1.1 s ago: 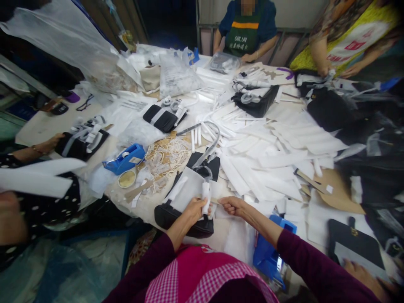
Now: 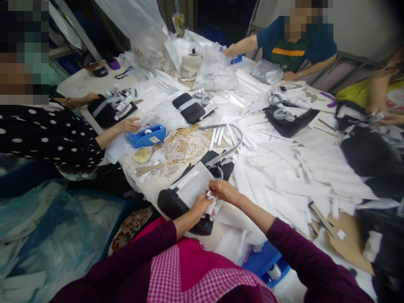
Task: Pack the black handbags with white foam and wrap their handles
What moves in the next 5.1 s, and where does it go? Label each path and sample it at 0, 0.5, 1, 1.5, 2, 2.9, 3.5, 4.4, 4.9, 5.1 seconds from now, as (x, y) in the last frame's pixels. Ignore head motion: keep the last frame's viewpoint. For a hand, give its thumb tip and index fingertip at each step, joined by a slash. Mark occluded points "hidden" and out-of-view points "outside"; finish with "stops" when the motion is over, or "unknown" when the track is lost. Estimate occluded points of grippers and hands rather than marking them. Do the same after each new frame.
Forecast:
foam-wrapped strap coil: (211, 201) (209, 202) (207, 204) (208, 202) (217, 194) (220, 199) (218, 197) (209, 194) stops
right hand: (213, 193)/(211, 194) (211, 192)/(206, 192) (207, 194)/(206, 196) (219, 197)/(207, 195) (256, 190)/(255, 175) (276, 299)/(277, 302) (242, 292)/outside (215, 197)/(214, 197) (219, 201)/(219, 198) (219, 199)/(220, 190)

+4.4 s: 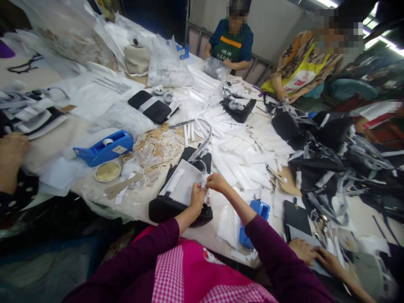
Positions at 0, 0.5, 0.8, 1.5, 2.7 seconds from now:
left hand: (208, 188)/(202, 187) (206, 182)/(202, 186) (207, 183)/(203, 187) (203, 182)/(205, 186) (191, 105)/(192, 104)
right hand: (208, 187)/(207, 187) (211, 189)/(211, 187) (210, 188)/(209, 180) (204, 181)/(204, 181) (220, 174)/(219, 173)

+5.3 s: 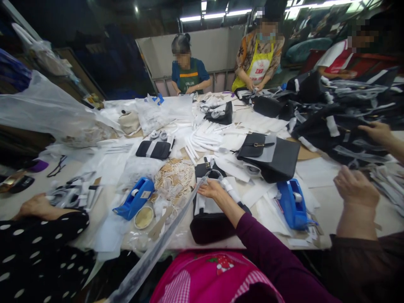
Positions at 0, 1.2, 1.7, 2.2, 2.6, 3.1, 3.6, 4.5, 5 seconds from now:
long plastic-sleeved bag strap: hidden (167, 203) (180, 170) (192, 164) (192, 165) (197, 163) (196, 161) (197, 164) (196, 170)

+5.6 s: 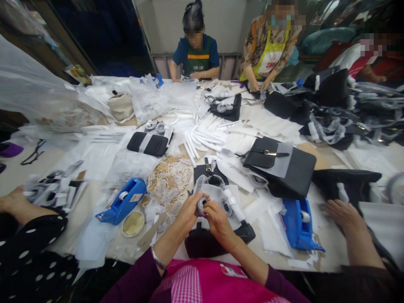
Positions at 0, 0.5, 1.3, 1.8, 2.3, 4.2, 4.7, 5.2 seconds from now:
long plastic-sleeved bag strap: (202, 202) (208, 200) (210, 199) (208, 201) (208, 207) hidden hidden hidden
left hand: (205, 193)/(210, 198) (208, 191)/(210, 195) (211, 187)/(214, 194) (203, 205)/(199, 206) (207, 203)/(206, 203) unknown
right hand: (204, 216)/(203, 217) (207, 211)/(208, 210) (209, 204)/(209, 206) (208, 206)/(209, 207) (209, 212)/(205, 210) (149, 233)/(147, 234) (145, 235)/(145, 237) (150, 206)/(149, 207)

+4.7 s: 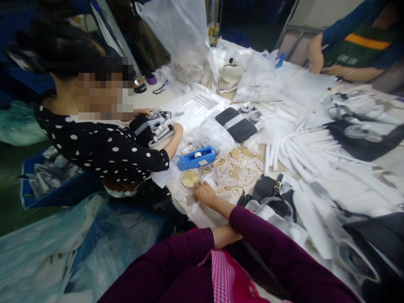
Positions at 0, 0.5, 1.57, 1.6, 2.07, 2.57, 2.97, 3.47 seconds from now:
right hand: (197, 192)/(196, 193) (220, 179)/(219, 178) (264, 221)/(272, 217) (263, 220)/(272, 217) (265, 222)/(271, 219) (276, 220)/(270, 221) (262, 211)/(261, 212) (262, 210)/(257, 210)

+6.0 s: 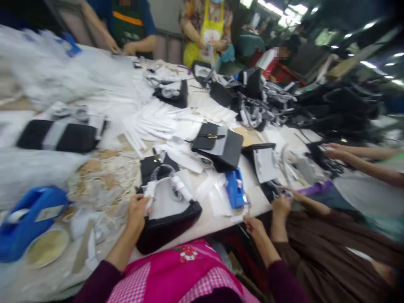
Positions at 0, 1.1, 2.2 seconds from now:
left hand: (154, 195)/(145, 195) (152, 196)/(149, 197) (135, 198)/(135, 197)

